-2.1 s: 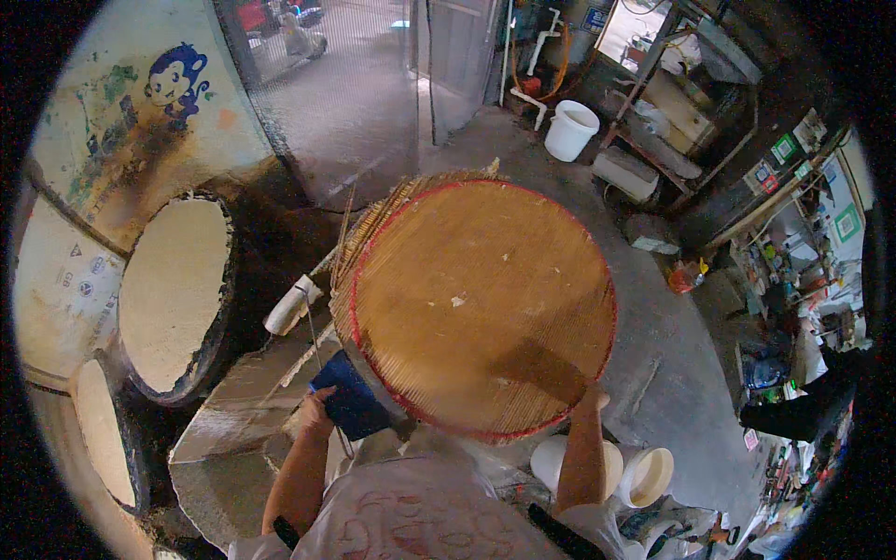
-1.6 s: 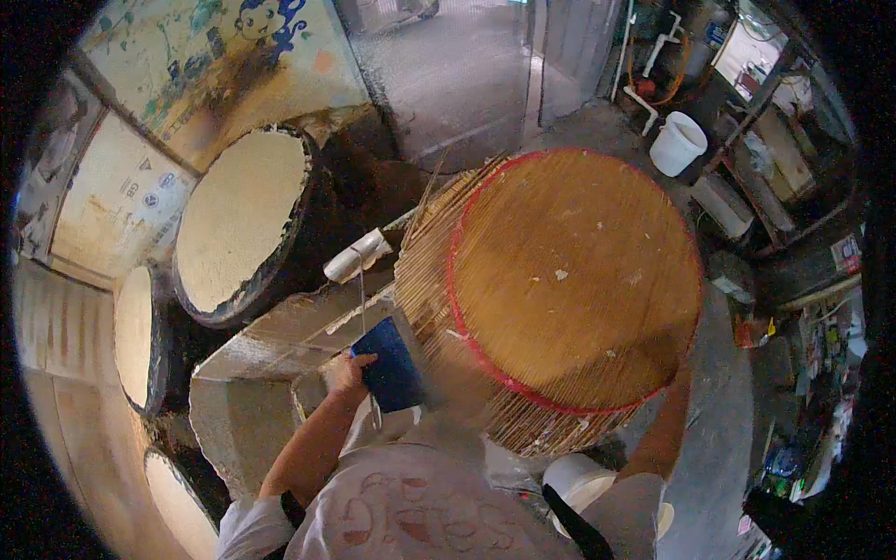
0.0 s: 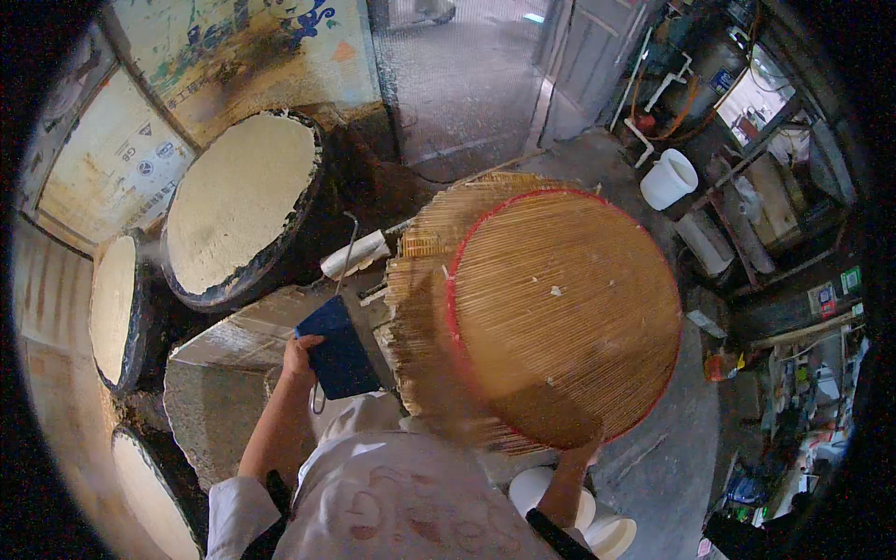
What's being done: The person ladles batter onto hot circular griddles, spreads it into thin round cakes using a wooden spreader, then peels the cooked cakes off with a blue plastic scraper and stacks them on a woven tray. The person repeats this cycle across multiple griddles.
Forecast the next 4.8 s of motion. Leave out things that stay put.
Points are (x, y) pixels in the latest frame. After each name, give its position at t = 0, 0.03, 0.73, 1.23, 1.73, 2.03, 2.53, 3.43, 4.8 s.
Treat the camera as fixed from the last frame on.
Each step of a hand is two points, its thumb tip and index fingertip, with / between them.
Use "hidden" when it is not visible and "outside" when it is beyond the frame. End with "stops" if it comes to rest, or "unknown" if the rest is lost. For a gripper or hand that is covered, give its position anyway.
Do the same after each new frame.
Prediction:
blue plastic scraper: (342, 349) (340, 349) (340, 359) (343, 348) (336, 359) (346, 367) (367, 360) (418, 336) (296, 239)
red-rimmed woven tray: (564, 316) (566, 317) (585, 316) (604, 301) (583, 300) (583, 299) (569, 306) (556, 294) (355, 301)
thin metal wire hook: (340, 280) (337, 280) (336, 285) (343, 265) (328, 279) (339, 292) (367, 290) (410, 269) hidden
left hand: (318, 337)/(322, 330) (315, 339)/(319, 332) (312, 344)/(318, 336) (311, 336)/(319, 322) (304, 350)/(310, 340) (316, 355)/(323, 341) (337, 351)/(342, 341) (397, 325)/(404, 317) (316, 494)/(314, 497)
right hand: (603, 429)/(593, 421) (608, 429)/(598, 420) (613, 408)/(611, 412) (630, 360)/(628, 368) (600, 383)/(601, 383) (609, 387)/(611, 392) (612, 407)/(617, 412) (621, 399)/(624, 405) (297, 262)/(312, 250)

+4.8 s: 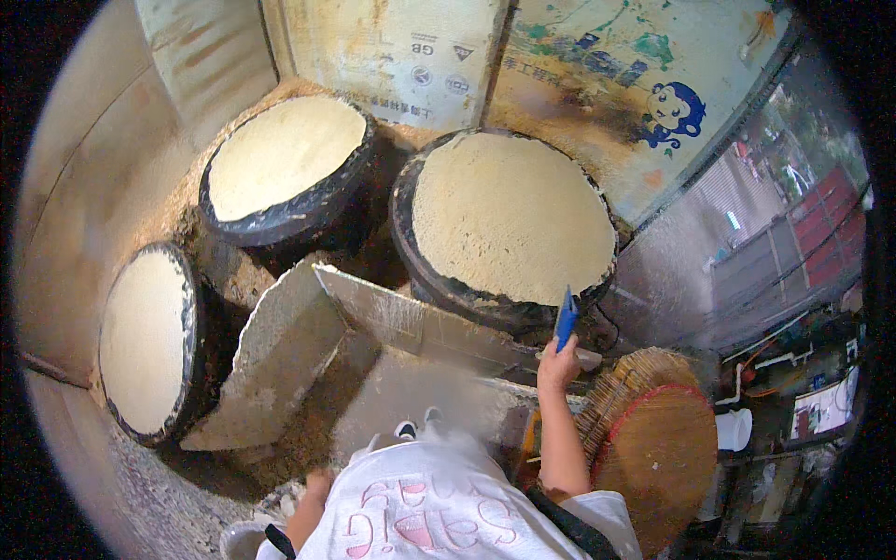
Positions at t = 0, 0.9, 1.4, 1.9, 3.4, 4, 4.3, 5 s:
blue plastic scraper: (566, 321) (510, 359) (369, 304) (278, 257) (284, 175) (385, 176) (394, 137) (389, 124)
left hand: (336, 480)/(329, 479) (342, 482)/(341, 480) (301, 455)/(303, 456) (266, 458)/(265, 455) (297, 452)/(299, 451) (279, 409)/(281, 410) (285, 407)/(286, 409) (274, 334)/(277, 337)
right hand: (554, 339)/(567, 339) (519, 367)/(523, 363) (381, 307)/(384, 299) (303, 263)/(294, 250) (287, 177)/(295, 177) (387, 171)/(395, 171) (390, 135)/(398, 135) (386, 116)/(392, 104)

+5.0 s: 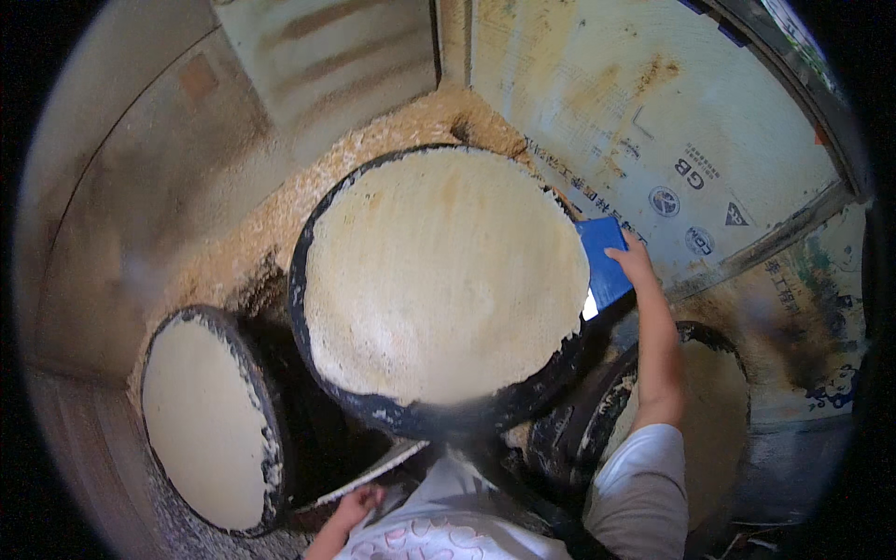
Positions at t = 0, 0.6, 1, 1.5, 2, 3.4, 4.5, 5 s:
blue plastic scraper: (602, 263) (468, 428) (480, 398) (490, 363) (363, 365) hidden hidden (573, 335)
thin round cooked cake: (444, 274) (439, 269) (436, 264) (431, 258) (423, 251) (421, 264) (451, 178) (435, 270)
left hand: (378, 498)/(379, 495) (435, 384)/(437, 374) (432, 370)/(432, 369) (431, 364)/(431, 361) (422, 355)/(424, 344) (440, 388)/(452, 364) (405, 195)/(408, 181) (463, 394)/(471, 373)
right hand: (605, 253)/(614, 228) (483, 434)/(488, 416) (499, 420)/(488, 397) (447, 362)/(448, 351) (413, 351)/(396, 334) (496, 327)/(502, 304) (384, 246)/(369, 226) (547, 364)/(540, 339)

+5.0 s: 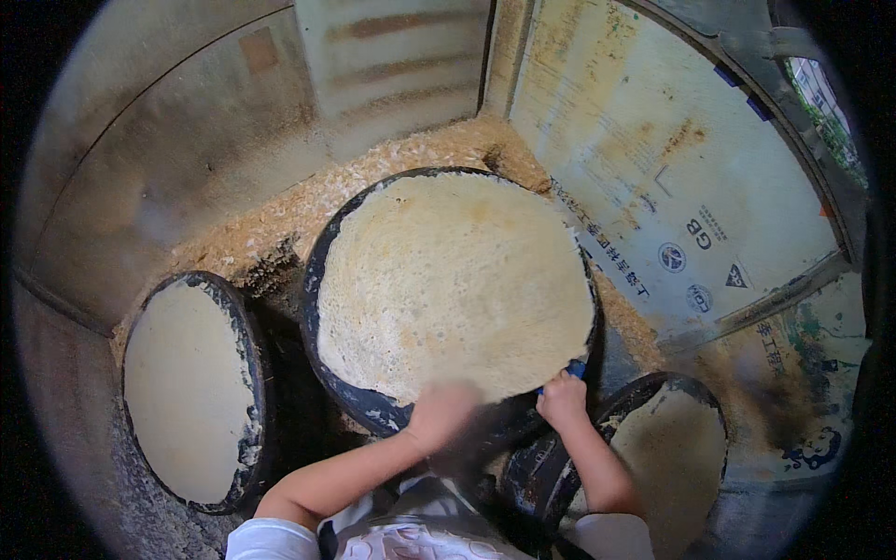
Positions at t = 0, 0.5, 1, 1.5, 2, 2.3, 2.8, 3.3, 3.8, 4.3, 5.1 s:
blue plastic scraper: (573, 370) (485, 285) (469, 372) (446, 478) (414, 539) outside hidden outside hidden hidden hidden
thin round cooked cake: (454, 287) (469, 226) (475, 228) (442, 331) (417, 467) outside outside outside outside hidden hidden
left hand: (463, 408)/(474, 390) (439, 265)/(436, 263) (468, 321)/(480, 307) (412, 449)/(419, 437) (278, 530)/(283, 529) (294, 543)/(300, 537) outside outside outside outside outside
right hand: (544, 394)/(541, 369) (513, 295)/(502, 270) (539, 279)/(540, 253) (477, 485)/(463, 466) outside/(443, 559) outside unknown

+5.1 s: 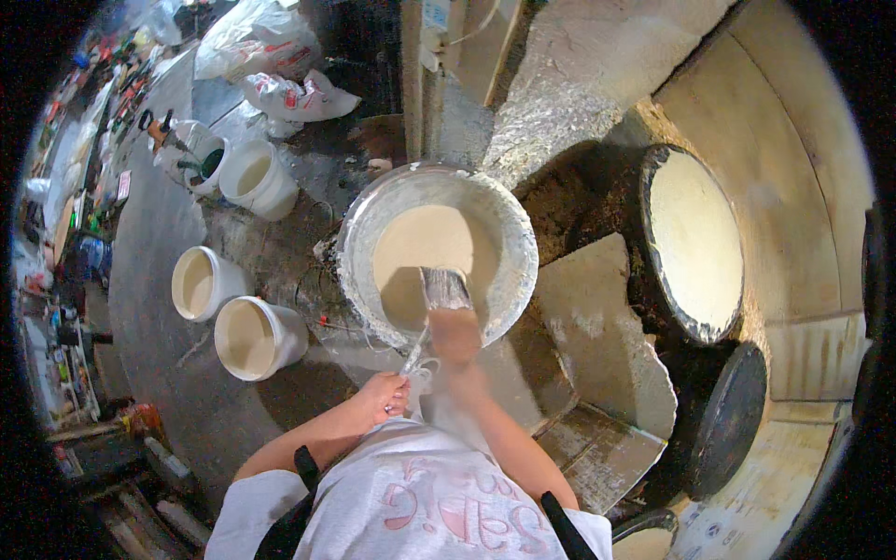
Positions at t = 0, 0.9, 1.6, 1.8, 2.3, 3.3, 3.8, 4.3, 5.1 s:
long-handled metal ladle: (417, 347) (403, 317) (456, 286) (450, 277) (551, 309) (781, 444) (769, 337) (526, 278) hidden
flat wooden spreader: (451, 314) (524, 354) (537, 375) (526, 368) (540, 334) (695, 491) (694, 468) (700, 465) (706, 429)
left hand: (403, 378)/(404, 388) (352, 349)/(346, 354) (401, 337)/(398, 342) (380, 326)/(378, 333) (444, 337)/(438, 347) (731, 452)/(726, 455) (718, 364)/(717, 369) (515, 276)/(517, 283) (567, 320)/(561, 324)
right hand: (446, 379)/(456, 373) (521, 419)/(537, 409) (517, 436)/(535, 429) (513, 429)/(530, 424) (534, 393)/(549, 384) (681, 500)/(668, 490) (674, 471)/(670, 483) (681, 469)/(673, 484) (682, 451)/(690, 456)

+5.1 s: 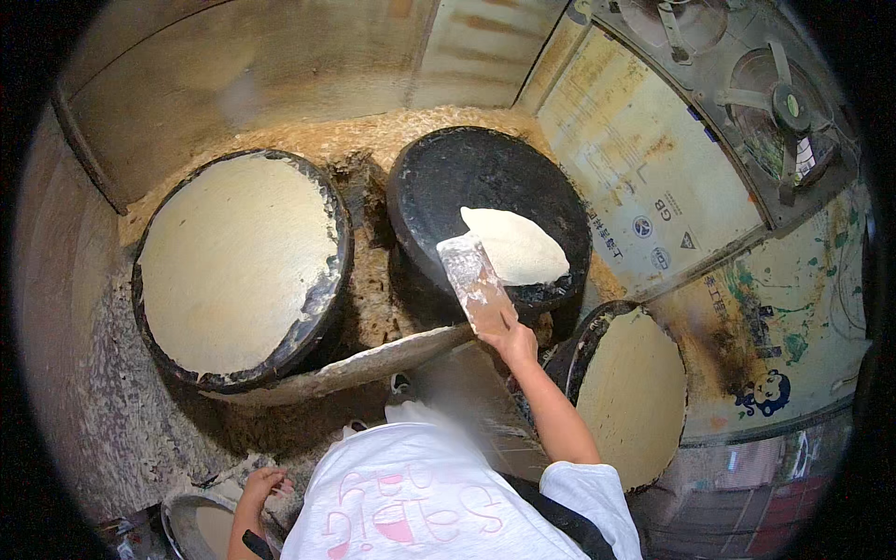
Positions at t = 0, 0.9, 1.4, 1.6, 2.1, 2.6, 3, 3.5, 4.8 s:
flat wooden spreader: (476, 284) (547, 277) (468, 267) (540, 264) (463, 260) (558, 253) (461, 242) (550, 239) (457, 223)
left hand: (278, 476)/(283, 476) (288, 468)/(292, 464) (291, 463)/(295, 462) (287, 463)/(292, 462) (292, 466)/(296, 464) (298, 485)/(302, 483) (294, 468)/(297, 463) (298, 486)/(303, 484) (297, 457)/(301, 456)
right hand: (488, 337)/(506, 313) (538, 322)/(553, 309) (485, 315)/(497, 292) (534, 312)/(549, 296) (481, 303)/(497, 279) (551, 283)/(551, 298) (483, 296)/(494, 269) (547, 270)/(545, 284) (479, 270)/(489, 246)

